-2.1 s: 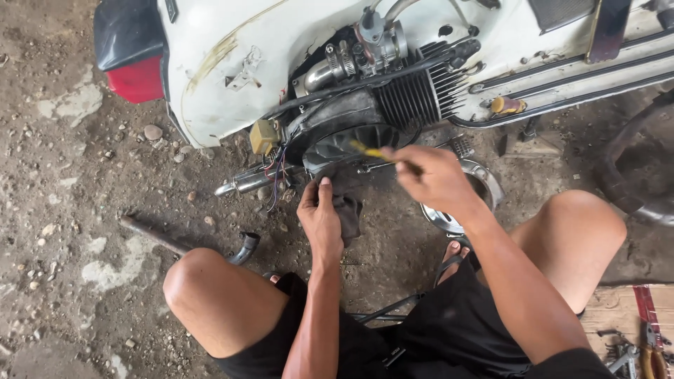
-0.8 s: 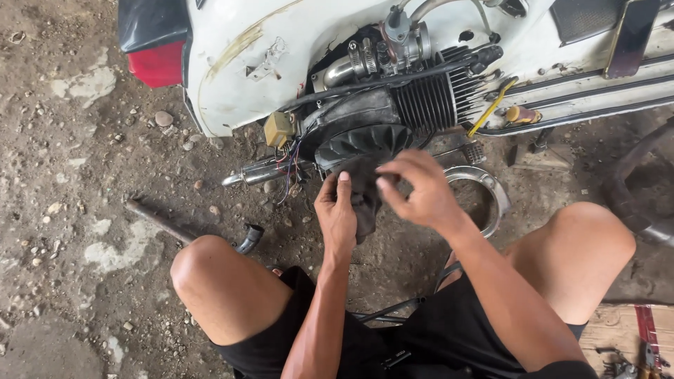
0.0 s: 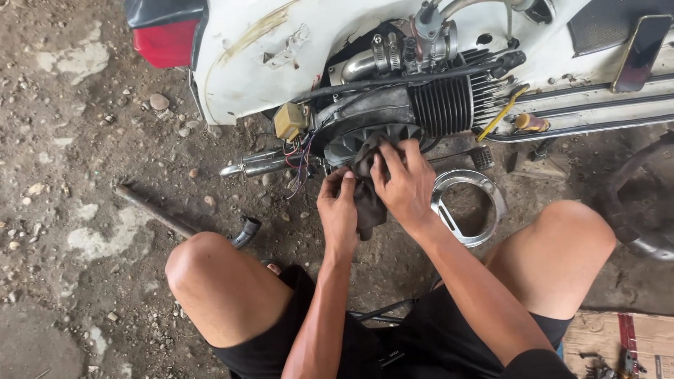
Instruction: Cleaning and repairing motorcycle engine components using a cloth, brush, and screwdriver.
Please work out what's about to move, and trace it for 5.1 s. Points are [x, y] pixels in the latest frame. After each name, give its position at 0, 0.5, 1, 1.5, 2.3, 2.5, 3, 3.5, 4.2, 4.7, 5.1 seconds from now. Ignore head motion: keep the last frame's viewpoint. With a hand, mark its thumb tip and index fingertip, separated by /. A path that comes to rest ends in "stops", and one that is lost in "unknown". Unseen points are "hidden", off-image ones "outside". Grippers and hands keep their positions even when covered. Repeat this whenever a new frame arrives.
right hand: [379, 153]/[382, 143] [371, 161]/[365, 140] [376, 156]/[380, 140] [376, 155]/[381, 136] [370, 163]/[367, 146] [374, 171]/[369, 153] [371, 170]/[372, 157] [379, 174]/[374, 158] [366, 170]/[363, 154] stops

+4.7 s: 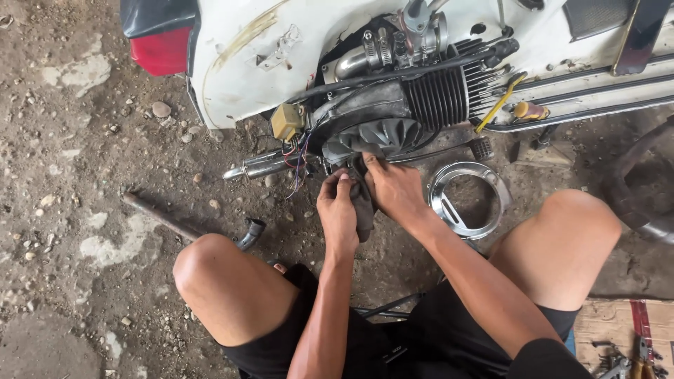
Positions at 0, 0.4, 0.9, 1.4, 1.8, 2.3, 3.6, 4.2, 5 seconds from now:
dark gray cloth: [361, 198] [359, 196] [352, 190] [357, 194] [355, 192] [352, 195] [354, 197] [358, 193] [419, 193]
left hand: [344, 177]/[346, 171] [344, 175]/[345, 169] [337, 173]/[335, 165] [341, 170]/[332, 161] [336, 172]/[332, 164] [333, 173]/[332, 165] [336, 175]/[335, 168] [326, 173]/[328, 165] [404, 190]/[400, 168]
right hand: [369, 170]/[364, 158] [368, 171]/[362, 156] [359, 168]/[353, 150] [356, 158]/[347, 143] [369, 166]/[359, 146] [364, 166]/[357, 144] [373, 174]/[368, 152] [395, 187]/[395, 175] [437, 214]/[432, 196]

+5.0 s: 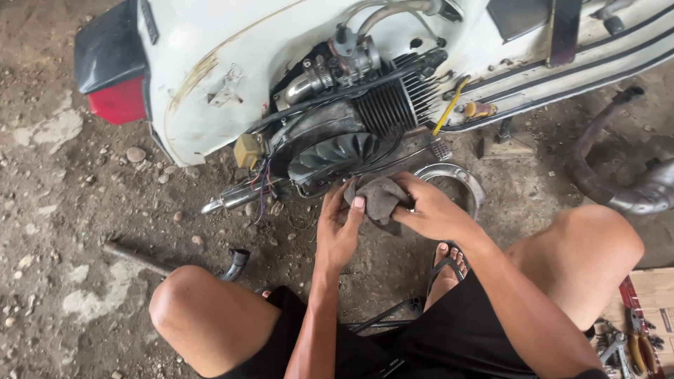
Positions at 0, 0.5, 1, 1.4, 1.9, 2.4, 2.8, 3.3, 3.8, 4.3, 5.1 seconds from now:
dark gray cloth: [380, 198] [553, 62] [487, 80] stops
chrome ring fan cover: [449, 196] [449, 196] [449, 196] [449, 196] [449, 196] [449, 196] [442, 198] [450, 205] [398, 242] [337, 170] [313, 155]
left hand: [358, 197]/[355, 178] [375, 207]/[390, 208] [383, 209]/[383, 206] [354, 201]/[362, 198] [354, 206]/[360, 201] [373, 210]/[376, 210] [373, 211]/[376, 213] [377, 213]/[377, 214] [385, 236]/[371, 236] [341, 215]/[326, 207] [308, 187]/[282, 178]
right hand: [394, 215]/[388, 199] [589, 45]/[573, 36] [505, 70]/[529, 42] [495, 75]/[505, 66] [458, 166]/[469, 161] [468, 200]/[479, 204] [473, 211]/[482, 213] [481, 204]/[497, 205] [443, 214]/[463, 220] [398, 175]/[411, 170] [364, 151]/[375, 134]

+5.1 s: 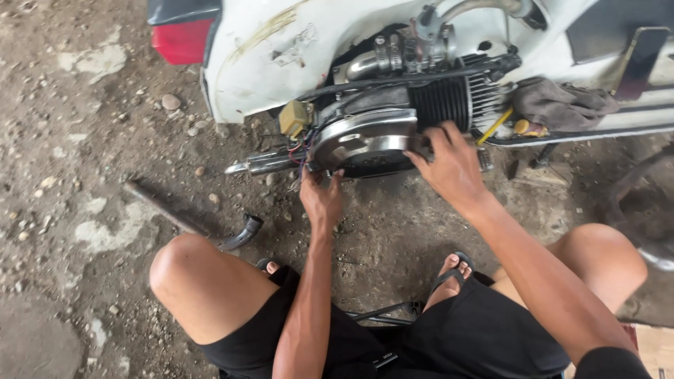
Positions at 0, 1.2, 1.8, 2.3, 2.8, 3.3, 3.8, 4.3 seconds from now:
chrome ring fan cover: [368, 143] [370, 139] [362, 143] [362, 139] [346, 145] [315, 140] [299, 140] [301, 140]
small metal screw: hidden hidden hidden [444, 116] [365, 122] [342, 122] [334, 125] [332, 123]
left hand: [342, 173]/[316, 159] [336, 170]/[307, 157] [339, 174]/[302, 153] [338, 170]/[309, 154] [338, 171]/[311, 157] stops
right hand: [411, 150]/[428, 135] [497, 135]/[508, 141] [510, 123]/[526, 133] [446, 122]/[456, 120] [370, 125]/[367, 116] [344, 122]/[345, 116] [336, 127]/[337, 124] [330, 125]/[336, 124]

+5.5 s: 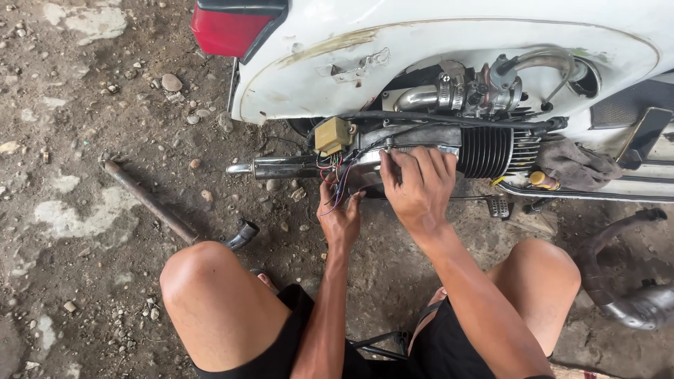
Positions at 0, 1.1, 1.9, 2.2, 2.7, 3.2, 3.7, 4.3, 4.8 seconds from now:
dark gray cloth: [577, 165] [577, 165] [577, 165] [577, 165] [577, 165] [577, 165] [614, 178] outside [630, 164]
chrome ring fan cover: [379, 172] [378, 172] [385, 170] [383, 170] [383, 169] [391, 165] [434, 191] stops
yellow screwdriver handle: [543, 181] [543, 181] [543, 181] [543, 181] [543, 181] [543, 181] [543, 181] [517, 222] [482, 229]
small metal screw: [388, 147] [384, 147] [382, 147] [380, 149] [382, 147] [412, 166] stops
left hand: [364, 193]/[337, 176] [364, 193]/[333, 173] [363, 189]/[331, 170] [360, 189]/[327, 170] [361, 190]/[329, 171] [363, 188]/[325, 174] [528, 267]/[528, 255] [543, 230]/[559, 218] [553, 245]/[543, 223]
right hand: [385, 148]/[394, 153] [382, 144]/[394, 151] [385, 145]/[391, 152] [385, 148]/[392, 151] [387, 147]/[392, 151] [403, 166]/[403, 164] [652, 184]/[652, 167] outside [543, 205]/[543, 200]

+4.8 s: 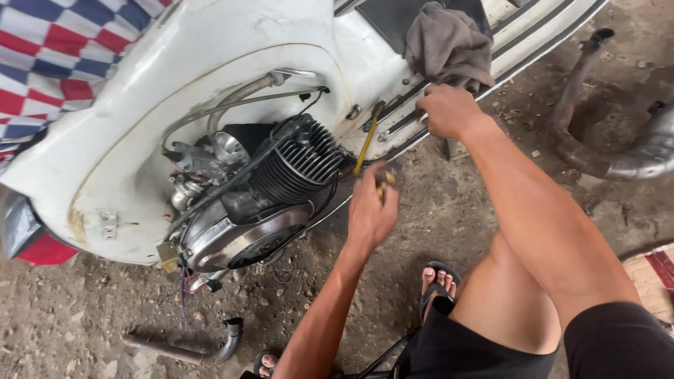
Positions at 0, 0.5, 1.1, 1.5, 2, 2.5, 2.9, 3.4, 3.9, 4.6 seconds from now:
yellow screwdriver handle: [384, 182] [335, 244] [308, 261] [308, 259] [327, 253] [305, 243] [300, 231] [321, 264] [321, 270] [322, 272]
metal screwdriver shaft: [400, 125] [395, 116] [255, 250] [245, 265] [252, 279] [219, 263] [210, 241] [210, 247] [209, 252] [217, 251]
left hand: [392, 188]/[386, 165] [325, 250]/[324, 237] [263, 284]/[258, 269] [252, 287]/[244, 276] [269, 295]/[254, 280] [214, 309]/[219, 283] [200, 311]/[220, 272] [196, 265]/[217, 254] [197, 264]/[219, 252] [206, 257]/[226, 248]
right hand: [425, 122]/[423, 116] [422, 110]/[419, 105] [283, 229]/[272, 227] [252, 246]/[241, 247] [253, 274]/[241, 272] [220, 285]/[192, 239] [203, 291]/[200, 278] [233, 283]/[243, 293] [223, 288]/[239, 298] [221, 296]/[242, 281]

